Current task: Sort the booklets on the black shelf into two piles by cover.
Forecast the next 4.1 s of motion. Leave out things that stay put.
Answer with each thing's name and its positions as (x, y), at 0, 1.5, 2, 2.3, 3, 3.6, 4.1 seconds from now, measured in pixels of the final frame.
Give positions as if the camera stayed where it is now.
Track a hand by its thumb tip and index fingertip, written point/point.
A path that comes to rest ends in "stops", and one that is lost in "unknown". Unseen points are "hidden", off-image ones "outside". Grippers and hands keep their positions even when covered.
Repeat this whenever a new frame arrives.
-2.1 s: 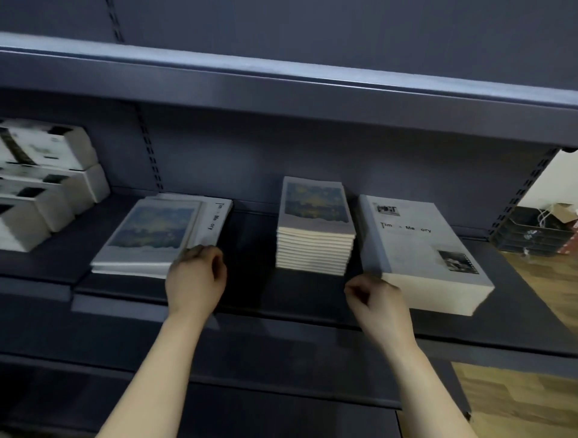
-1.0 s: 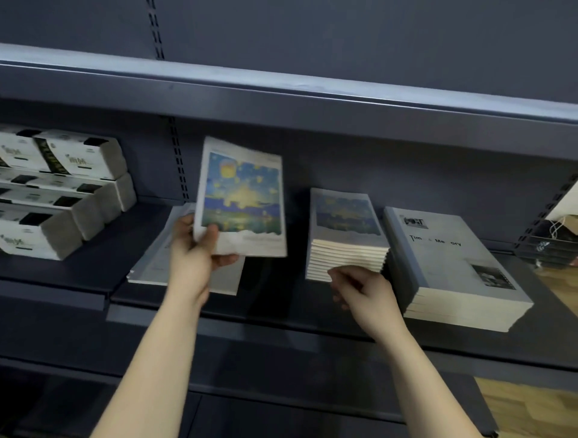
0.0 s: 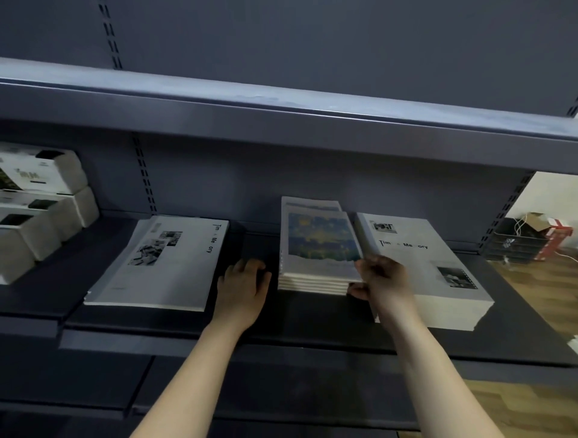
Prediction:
small booklet with yellow lantern sky cover: (321, 242) (313, 221) stops
large white Time Memory booklet with photo collage: (165, 260) (165, 260) (165, 260) (166, 260) (189, 216) (369, 231) (440, 270)
left hand: (266, 271)/(263, 265) (271, 292)/(269, 280) (194, 278)/(191, 277) (154, 275)/(120, 268) (145, 233)/(140, 217) (328, 256)/(321, 241) (368, 303)/(369, 299)
right hand: (359, 261)/(360, 259) (324, 254)/(331, 236) (332, 290)/(325, 276) (326, 308)/(321, 298) (315, 309)/(309, 302) (414, 266)/(416, 257) (486, 284)/(490, 288)

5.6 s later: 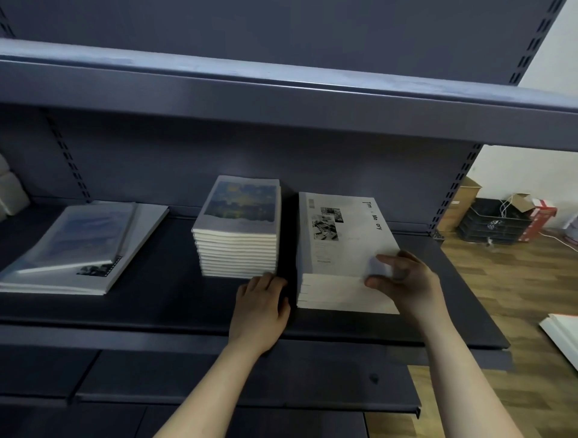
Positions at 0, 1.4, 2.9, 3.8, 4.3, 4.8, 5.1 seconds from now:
large white Time Memory booklet with photo collage: (346, 235) (372, 234) stops
small blue Want to do booklet: (83, 236) (76, 235) (220, 193) (236, 217) (238, 205) (238, 201) (238, 200)
left hand: (286, 294)/(288, 278) (65, 267)/(43, 263) (175, 211)/(183, 209) (180, 271)/(185, 267) (181, 273)/(184, 266) (181, 274)/(186, 267) (172, 276)/(176, 271)
right hand: (366, 280)/(377, 254) (217, 298)/(215, 298) (251, 230)/(255, 220) (233, 251)/(251, 230) (238, 236)/(254, 215) (240, 233)/(253, 210) (242, 246)/(249, 217)

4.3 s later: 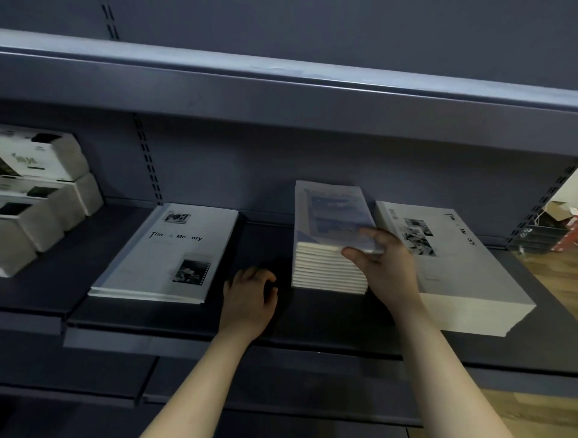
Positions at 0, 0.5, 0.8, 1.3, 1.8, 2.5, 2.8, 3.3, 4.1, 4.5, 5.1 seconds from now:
large white Time Memory booklet with two small photos: (172, 250) (172, 250) (172, 250) (172, 250) (176, 253) (227, 207) (321, 205) (440, 238) (464, 263) (450, 255) (442, 247)
left hand: (274, 284)/(275, 276) (274, 285)/(276, 277) (266, 287)/(268, 281) (172, 265)/(145, 256) (154, 268)/(117, 265) (170, 230)/(166, 227) (259, 226)/(258, 229) (388, 252)/(381, 250) (388, 301)/(383, 291) stops
right hand: (345, 250)/(357, 228) (343, 246)/(354, 223) (348, 260)/(355, 230) (353, 309)/(347, 296) (344, 316)/(339, 303) (348, 292)/(338, 278) (399, 250)/(387, 240) (496, 275)/(488, 269) (506, 312)/(516, 283) (491, 311)/(500, 274) (484, 302)/(492, 267)

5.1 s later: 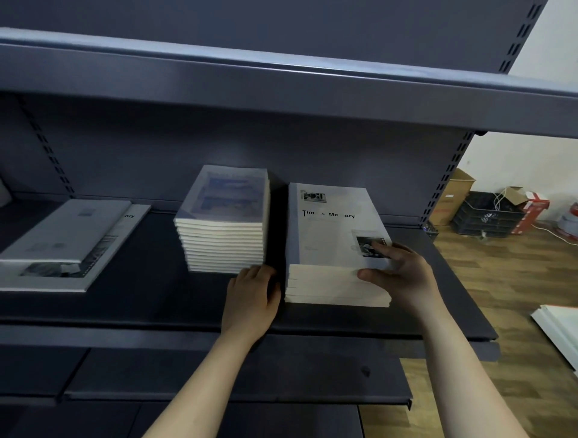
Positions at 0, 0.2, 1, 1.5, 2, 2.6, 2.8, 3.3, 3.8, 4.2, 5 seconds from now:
small fine Day booklet with pale back: (68, 230) (68, 230) (68, 230) (68, 230) (74, 229) (81, 232) (76, 230) (73, 217) (99, 178) (172, 169) (251, 208)
left hand: (276, 282)/(278, 271) (278, 284)/(278, 269) (183, 282)/(186, 276) (45, 255)/(27, 247) (65, 246)/(11, 241) (61, 244)/(37, 235) (100, 254)/(66, 239) (68, 230)/(57, 239) (9, 183)/(16, 179) (94, 205)/(93, 201) (150, 248)/(159, 243)
right hand: (357, 274)/(373, 241) (357, 272)/(373, 241) (269, 293)/(265, 290) (207, 291)/(205, 292) (197, 293)/(198, 290) (194, 288)/(196, 287) (195, 289)/(196, 289) (197, 291)/(199, 289) (182, 279)/(175, 281) (179, 218)/(176, 214) (247, 223)/(251, 223)

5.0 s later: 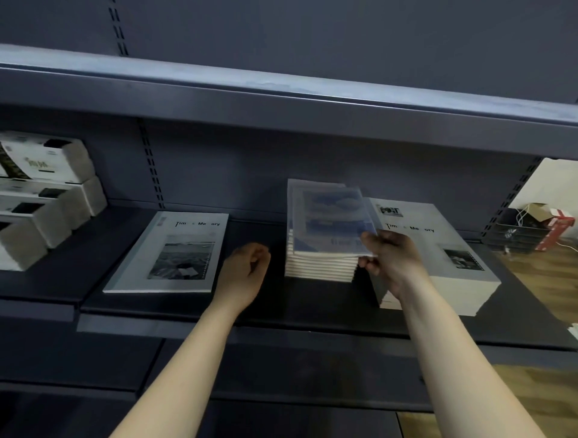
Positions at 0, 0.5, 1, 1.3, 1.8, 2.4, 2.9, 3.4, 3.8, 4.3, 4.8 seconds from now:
small fine Day booklet with pale back: (332, 219) (335, 218) (323, 206) stops
large white Time Memory booklet with landscape photo: (173, 250) (173, 250) (173, 250) (173, 250) (173, 250) (173, 250) (166, 254) (184, 226) (270, 203) (416, 230) (451, 251)
left hand: (267, 254)/(270, 250) (269, 275)/(270, 270) (269, 276)/(270, 270) (271, 278)/(271, 272) (269, 279)/(272, 274) (173, 273)/(147, 261) (168, 275)/(129, 270) (157, 244)/(151, 242) (222, 222)/(218, 217) (353, 238)/(350, 238) (365, 287)/(365, 288)
right hand: (361, 235)/(359, 235) (343, 250)/(354, 233) (328, 234)/(342, 222) (323, 229)/(338, 216) (324, 232)/(338, 218) (314, 294)/(312, 294) (311, 301)/(307, 300) (305, 293)/(299, 290) (345, 229)/(327, 234) (447, 257)/(438, 246) (487, 270)/(488, 275)

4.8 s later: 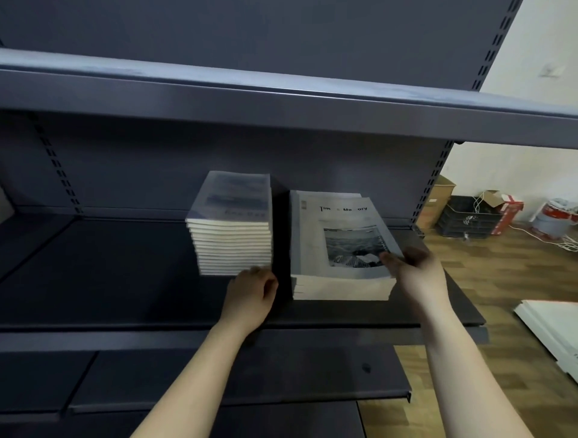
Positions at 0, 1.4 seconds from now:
large white Time Memory booklet with landscape photo: (343, 237) (341, 224)
right hand: (384, 253)/(387, 258) (359, 261)/(369, 244)

